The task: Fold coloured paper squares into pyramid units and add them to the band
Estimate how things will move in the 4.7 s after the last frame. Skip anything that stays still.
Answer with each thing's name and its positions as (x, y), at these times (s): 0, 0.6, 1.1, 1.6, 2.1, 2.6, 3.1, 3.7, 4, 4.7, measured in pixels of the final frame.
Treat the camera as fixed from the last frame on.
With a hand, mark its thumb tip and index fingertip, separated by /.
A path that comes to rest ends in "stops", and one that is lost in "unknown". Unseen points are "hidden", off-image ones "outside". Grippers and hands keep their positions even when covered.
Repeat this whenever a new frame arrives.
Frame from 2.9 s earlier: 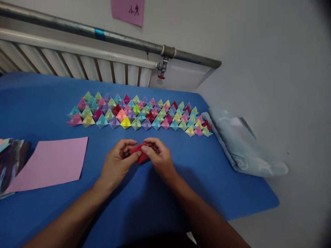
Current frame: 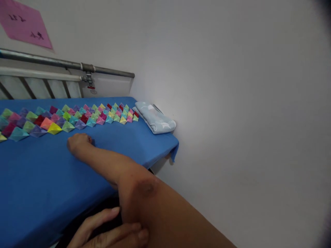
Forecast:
red folded paper: hidden hidden (87, 188) (70, 173) (73, 176) (73, 185) (80, 187) stops
right hand: (73, 144)/(73, 147) (73, 145)/(74, 145) (80, 147)/(75, 149) (72, 155)/(73, 164) (70, 165)/(78, 165) (67, 174)/(71, 173) (76, 178)/(73, 178) (82, 181)/(77, 185) (83, 191)/(79, 189) (82, 190)/(79, 189)

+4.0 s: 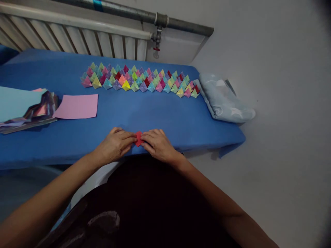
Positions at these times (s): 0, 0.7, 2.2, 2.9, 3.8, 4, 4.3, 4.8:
left hand: (133, 142)/(138, 141) (135, 141)/(136, 140) (135, 134)/(132, 137) (135, 137)/(136, 139) (137, 137)/(141, 139) (138, 138)/(141, 138) (140, 137)/(140, 138) (139, 132)/(138, 136)
right hand: (141, 143)/(139, 141) (141, 142)/(138, 141) (144, 136)/(143, 139) (145, 139)/(143, 140) (145, 140)/(142, 140) (145, 139)/(144, 140) (145, 137)/(145, 140) (145, 134)/(146, 139)

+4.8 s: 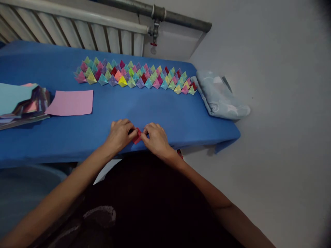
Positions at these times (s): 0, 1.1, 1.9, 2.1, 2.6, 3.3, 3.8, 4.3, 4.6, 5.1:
red folded paper: (138, 136) (137, 136) (138, 136) (139, 136) (134, 131) (141, 129) (141, 128) (140, 136) stops
left hand: (136, 129)/(135, 133) (122, 140)/(135, 136) (133, 138)/(134, 138) (136, 131)/(141, 131) (134, 130)/(134, 126) (138, 128)/(135, 126) (139, 130)/(137, 129) (136, 138)/(140, 137) stops
right hand: (142, 131)/(143, 135) (143, 133)/(144, 136) (145, 134)/(146, 134) (149, 132)/(149, 130) (150, 129)/(151, 127) (140, 133)/(138, 129) (142, 130)/(140, 131) (142, 137)/(138, 136) (144, 140)/(139, 136) (144, 141)/(140, 138)

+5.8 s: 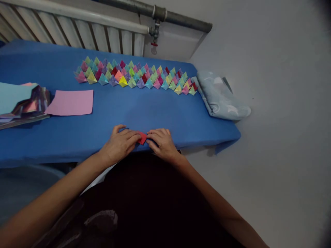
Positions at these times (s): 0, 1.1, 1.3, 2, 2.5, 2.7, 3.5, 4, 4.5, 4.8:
left hand: (135, 140)/(142, 139) (138, 133)/(138, 137) (139, 131)/(136, 137) (138, 130)/(133, 136) (138, 132)/(133, 134) (135, 136)/(139, 135) (125, 142)/(139, 138) (124, 142)/(134, 141) unknown
right hand: (147, 140)/(144, 137) (146, 133)/(146, 137) (147, 131)/(147, 136) (146, 131)/(147, 136) (146, 132)/(147, 136) (145, 132)/(148, 135) (144, 134)/(149, 134) (145, 133)/(150, 134) (149, 133)/(153, 133) (153, 130)/(156, 130)

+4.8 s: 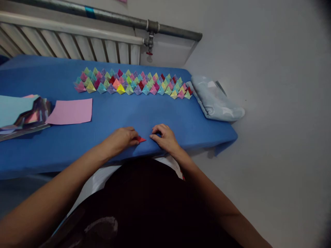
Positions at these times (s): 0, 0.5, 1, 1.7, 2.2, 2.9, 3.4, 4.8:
red folded paper: (140, 140) (136, 133) (139, 130) (138, 132) (139, 136) (140, 136) (140, 143) (140, 140)
left hand: (138, 141)/(137, 141) (132, 133)/(134, 136) (138, 131)/(140, 128) (140, 136)/(135, 123) (142, 138)/(137, 141) (144, 141)/(137, 143) (142, 146)/(136, 151) (141, 138)/(136, 144)
right hand: (151, 135)/(153, 135) (148, 133)/(149, 134) (142, 132)/(139, 130) (143, 130)/(142, 130) (140, 134)/(141, 137) (141, 137)/(145, 144) (139, 136)/(143, 143) (141, 139)/(143, 139)

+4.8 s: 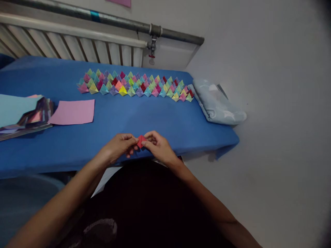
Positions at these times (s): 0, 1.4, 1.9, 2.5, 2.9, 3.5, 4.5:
left hand: (142, 140)/(137, 146) (141, 146)/(140, 146) (140, 143)/(139, 145) (139, 140)/(134, 143) (139, 139)/(135, 142) (138, 139)/(134, 141) (136, 142)/(130, 143)

